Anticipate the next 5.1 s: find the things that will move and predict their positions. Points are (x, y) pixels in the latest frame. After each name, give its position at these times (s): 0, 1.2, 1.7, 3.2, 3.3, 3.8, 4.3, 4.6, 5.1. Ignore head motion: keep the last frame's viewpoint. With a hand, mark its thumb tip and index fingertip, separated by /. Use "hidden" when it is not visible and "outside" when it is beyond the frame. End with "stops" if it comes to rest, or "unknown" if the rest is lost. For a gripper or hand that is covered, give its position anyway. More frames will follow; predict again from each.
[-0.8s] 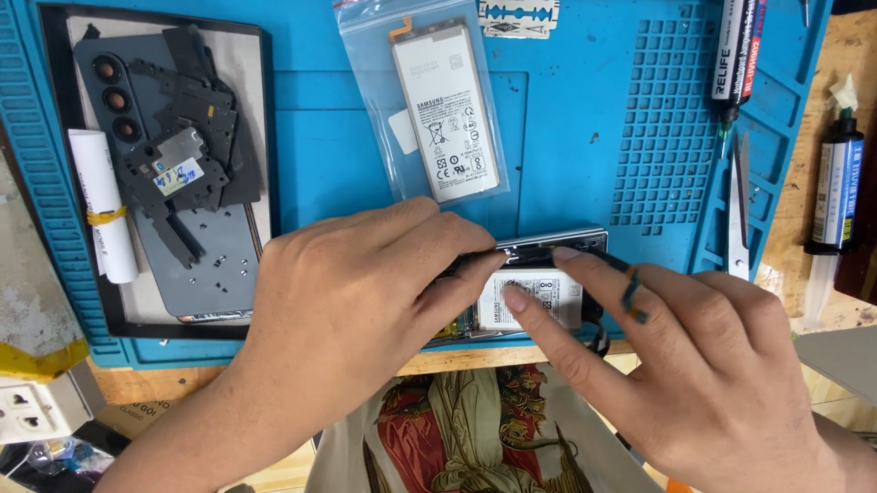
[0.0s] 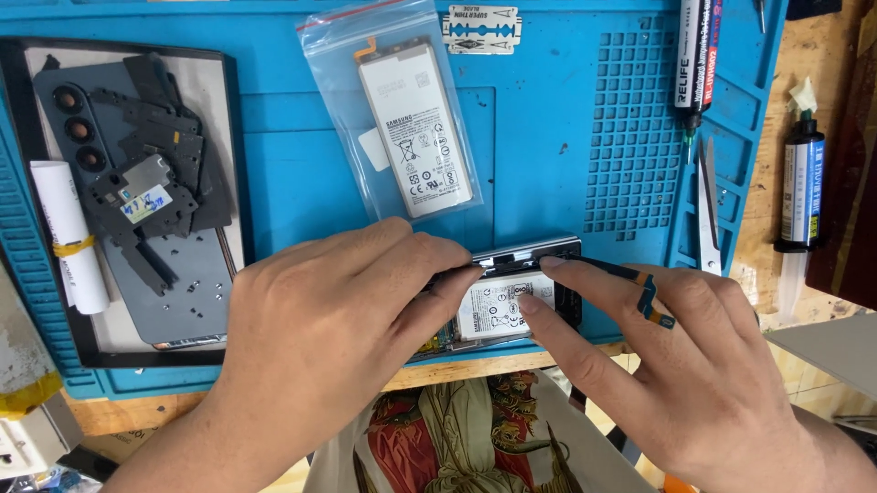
short black flex cable: (502, 262) (504, 278) (507, 279) (517, 274) stops
long black flex cable with orange and blue connector: (641, 281) (638, 280) (641, 283) (650, 285) (647, 286) (622, 288) hidden hidden hidden
left hand: (466, 273)/(457, 266) (478, 300)/(459, 268) (478, 296)/(460, 270) (500, 344)/(489, 353) (500, 349)/(494, 346) (493, 352)/(504, 315) (493, 344)/(509, 313) (512, 432)/(495, 391) (380, 456)/(355, 442)
right hand: (584, 348)/(529, 311) (578, 348)/(522, 309) (572, 362)/(524, 311) (587, 343)/(529, 314) (592, 340)/(532, 316) (595, 344)/(537, 314) (602, 341)/(545, 310) (586, 405)/(558, 385) (505, 391)/(491, 308)

